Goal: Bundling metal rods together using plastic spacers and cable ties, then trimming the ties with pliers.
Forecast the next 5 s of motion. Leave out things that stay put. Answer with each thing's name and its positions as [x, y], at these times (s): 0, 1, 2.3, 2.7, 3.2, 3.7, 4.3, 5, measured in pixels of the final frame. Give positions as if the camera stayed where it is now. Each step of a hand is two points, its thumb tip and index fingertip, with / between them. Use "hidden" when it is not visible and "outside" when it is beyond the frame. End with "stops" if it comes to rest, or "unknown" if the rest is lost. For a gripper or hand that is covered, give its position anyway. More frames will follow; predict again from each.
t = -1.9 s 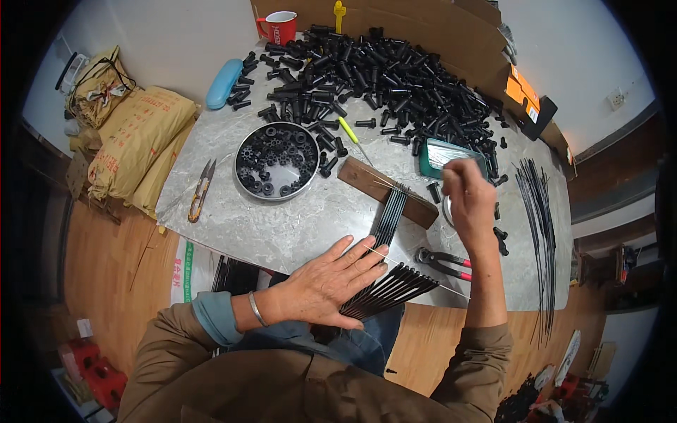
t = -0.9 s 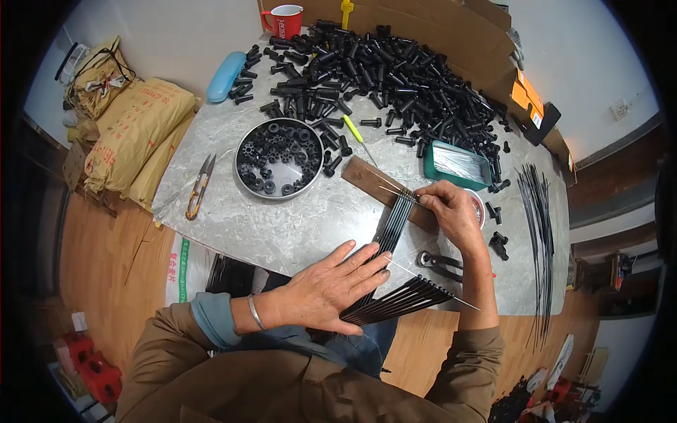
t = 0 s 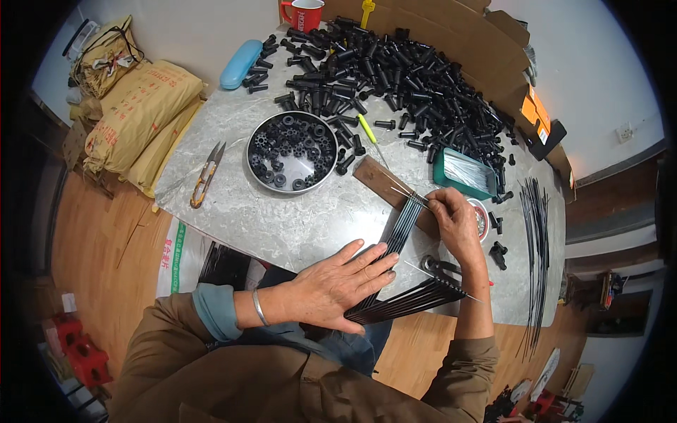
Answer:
bundle of black metal rods: [389, 254] hidden [387, 256] [387, 268] [403, 272] [390, 268] [385, 271] [395, 259]
thread snips: [207, 174] [207, 174] [207, 174] [207, 174] [221, 176] [231, 165] [588, 289] [436, 205]

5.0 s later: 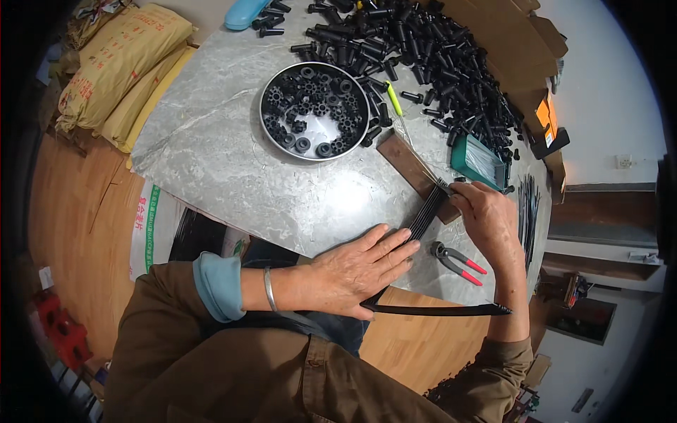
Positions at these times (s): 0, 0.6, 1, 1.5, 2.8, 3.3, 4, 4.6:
bundle of black metal rods: [407, 243] [409, 241] [410, 240] [411, 240] [411, 239] [417, 241] [396, 268] [396, 252]
thread snips: [457, 195] [454, 191] [453, 192] [453, 188] [450, 189] [415, 194] [360, 201] [383, 206]
right hand: [460, 198]/[459, 190] [458, 196]/[466, 196] [459, 195]/[462, 188] [464, 194]/[469, 195] [460, 197]/[461, 191] [461, 199]/[460, 192] [364, 215]/[368, 186] [530, 194]/[525, 191]

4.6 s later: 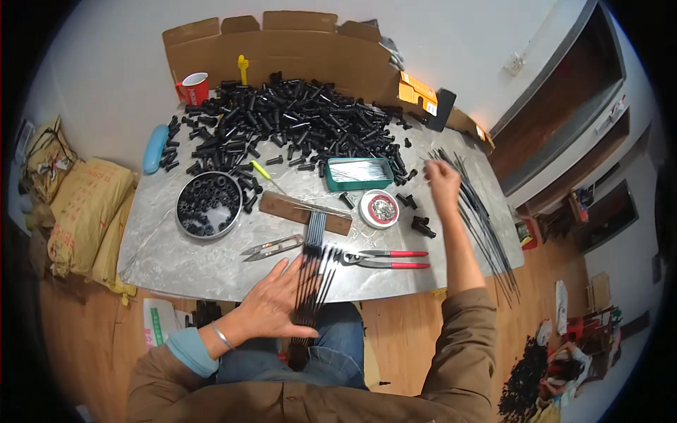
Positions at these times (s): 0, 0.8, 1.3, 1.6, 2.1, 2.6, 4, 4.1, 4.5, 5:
bundle of black metal rods: [311, 275] [292, 280] [297, 275] [302, 266] [305, 273] hidden [305, 270] [305, 269] [303, 268] hidden
smartphone: [441, 110] [444, 105] [444, 111] [460, 150] [462, 250] [458, 255] [450, 266] stops
left hand: [316, 334]/[321, 277] [289, 313]/[300, 301] [294, 314]/[307, 298] [310, 337]/[311, 284] [310, 332]/[315, 273] unknown
right hand: [430, 163]/[425, 164] [438, 113]/[454, 115] [444, 114]/[453, 115] [468, 151]/[474, 142] [469, 257]/[477, 242] [467, 261]/[477, 245] [474, 292]/[470, 282] [472, 295]/[467, 287] [468, 297]/[460, 293] [464, 293]/[456, 290]

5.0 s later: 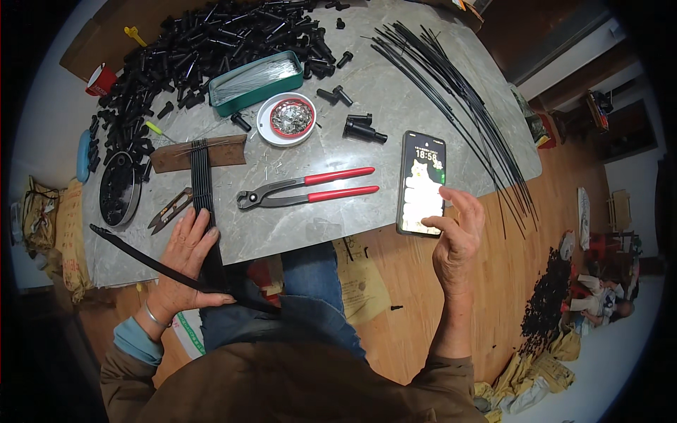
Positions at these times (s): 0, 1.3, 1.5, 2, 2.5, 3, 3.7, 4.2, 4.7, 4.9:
bundle of black metal rods: hidden [206, 227] [205, 234] [217, 220] [232, 231] [217, 224] [80, 260] [190, 298] [295, 324] [279, 340]
smartphone: [422, 184] [421, 175] [427, 185] [364, 99] [158, 42] [134, 65] stops
right hand: [446, 225]/[432, 222] [451, 212]/[440, 213] [453, 209]/[440, 215] [384, 127]/[383, 118] [183, 35]/[183, 41] [248, 137]/[250, 137] [164, 266]/[164, 257] [238, 333]/[243, 333] [295, 334]/[304, 334] [279, 346]/[277, 333]

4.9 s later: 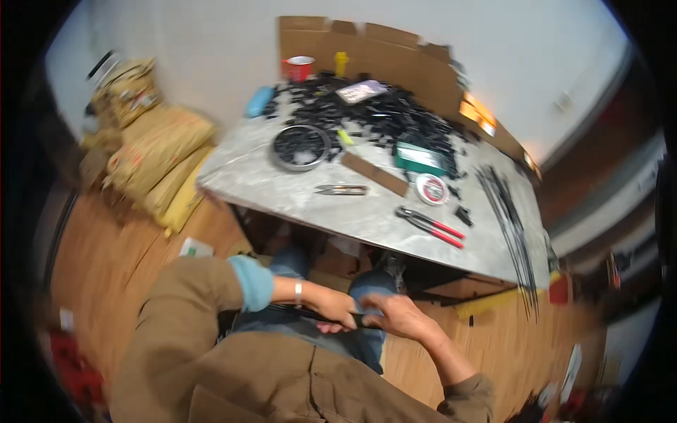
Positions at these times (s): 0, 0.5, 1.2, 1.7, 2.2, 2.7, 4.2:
bundle of black metal rods: [354, 319] [364, 236] [349, 292] [345, 310] [342, 307] [344, 302] [358, 289]
left hand: [353, 326]/[341, 328] [367, 245]/[368, 253] [372, 279]/[371, 287] [372, 261]/[375, 274] [368, 267]/[373, 266] [361, 261]/[369, 258] [385, 114]/[383, 112]
right hand: [365, 316]/[365, 307] [319, 293]/[315, 280] [328, 337]/[324, 325] [483, 297]/[431, 275] [390, 260]/[386, 269] [393, 258]/[389, 269] [365, 272]/[354, 272]

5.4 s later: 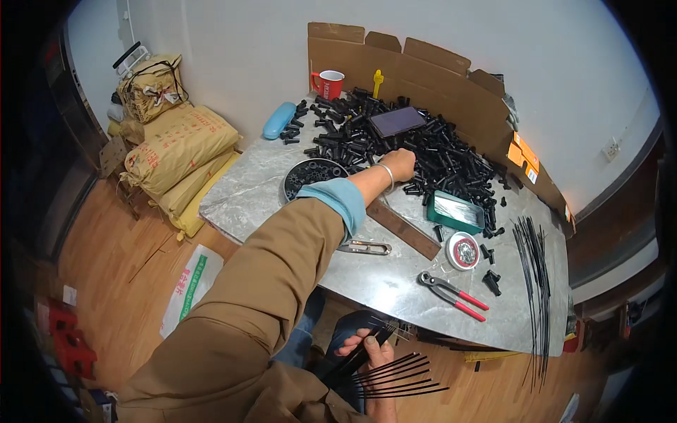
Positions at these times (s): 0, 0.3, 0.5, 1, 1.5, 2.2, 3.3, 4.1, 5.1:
bundle of black metal rods: [359, 356] [359, 354] [359, 358] [348, 366] [330, 368] stops
black plastic sleeve: hidden hidden hidden [385, 268] [333, 302] [337, 299] [336, 294] [336, 294] [327, 314]
left hand: [411, 173]/[407, 167] [410, 174]/[411, 171] [410, 176]/[410, 172] [397, 283]/[394, 281] [347, 308]/[354, 306] [353, 309]/[356, 304] [356, 306]/[358, 300] [356, 308]/[360, 304] [344, 329]/[348, 317]
right hand: [369, 337]/[359, 333] [371, 334]/[360, 330] [372, 337]/[360, 333] [370, 338]/[361, 335] [347, 338]/[340, 331] [347, 337]/[338, 328] [349, 338]/[339, 332] [351, 337]/[341, 334] [345, 336]/[340, 331]

